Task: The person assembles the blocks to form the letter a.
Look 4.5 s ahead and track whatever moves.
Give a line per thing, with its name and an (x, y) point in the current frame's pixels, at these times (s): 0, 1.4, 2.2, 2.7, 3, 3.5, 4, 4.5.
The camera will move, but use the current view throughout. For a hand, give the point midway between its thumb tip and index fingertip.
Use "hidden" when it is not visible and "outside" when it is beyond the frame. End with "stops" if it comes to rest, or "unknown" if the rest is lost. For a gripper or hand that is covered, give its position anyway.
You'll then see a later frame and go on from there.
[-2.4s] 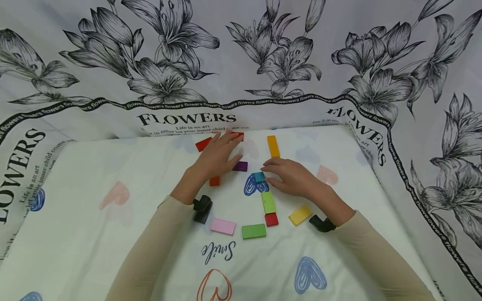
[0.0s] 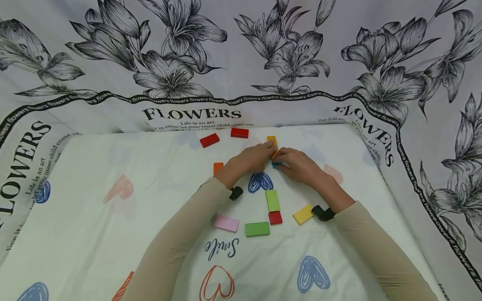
left hand: (267, 157) (236, 160) (235, 163) (236, 154) (236, 151) (235, 144) (235, 141) (236, 136)

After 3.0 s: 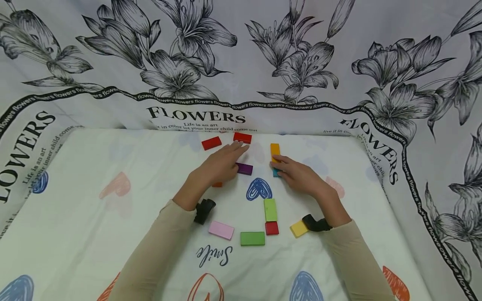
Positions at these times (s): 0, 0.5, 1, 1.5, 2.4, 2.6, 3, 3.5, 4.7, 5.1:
red rectangular block: (242, 137) (242, 137) (245, 139) (246, 139) (255, 144) (257, 146) (260, 146) stops
left hand: (238, 156) (237, 148) (238, 145) (239, 141) (248, 145) (250, 146) (252, 147) (256, 145) (240, 142) (213, 143)

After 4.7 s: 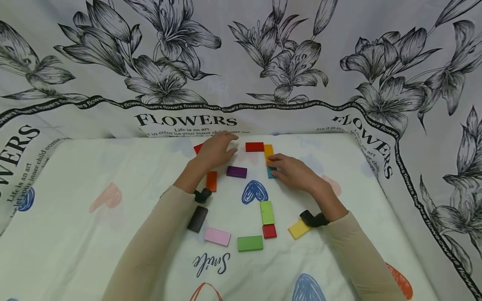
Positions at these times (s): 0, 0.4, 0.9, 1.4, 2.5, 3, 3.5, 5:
red rectangular block: (199, 148) (205, 147) (205, 147) (205, 147) (220, 148) (234, 148) stops
left hand: (232, 145) (204, 147) (200, 147) (197, 149) (213, 149) (227, 149) (230, 149) (230, 157)

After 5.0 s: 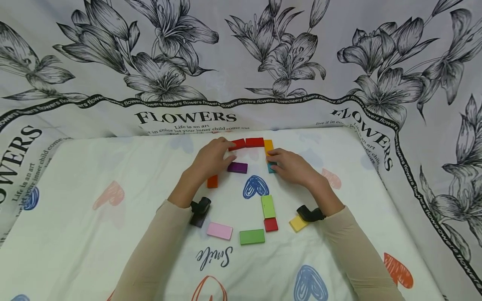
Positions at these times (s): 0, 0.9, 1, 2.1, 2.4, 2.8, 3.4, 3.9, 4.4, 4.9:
purple rectangular block: (238, 167) (239, 167) (239, 168) (242, 168) (242, 169) (243, 169) (249, 172) (266, 180) (272, 180) (276, 183)
left hand: (230, 153) (233, 167) (233, 167) (234, 169) (234, 169) (236, 170) (241, 173) (260, 182) (271, 188) (272, 186)

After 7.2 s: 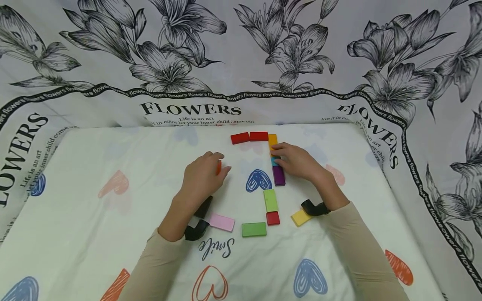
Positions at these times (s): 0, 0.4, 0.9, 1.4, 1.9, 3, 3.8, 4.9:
orange rectangular block: (218, 168) (216, 168) (217, 169) (217, 169) (218, 169) (236, 167) (258, 162) (262, 162)
left hand: (221, 165) (210, 175) (212, 174) (211, 173) (210, 173) (228, 170) (251, 163) (256, 164)

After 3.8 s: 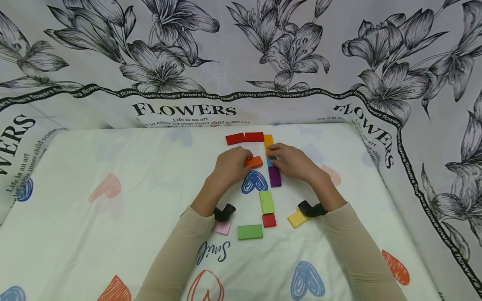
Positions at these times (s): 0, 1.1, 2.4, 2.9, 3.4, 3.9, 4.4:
left hand: (246, 164) (251, 165) (252, 164) (237, 164) (205, 185) (186, 207) (189, 211)

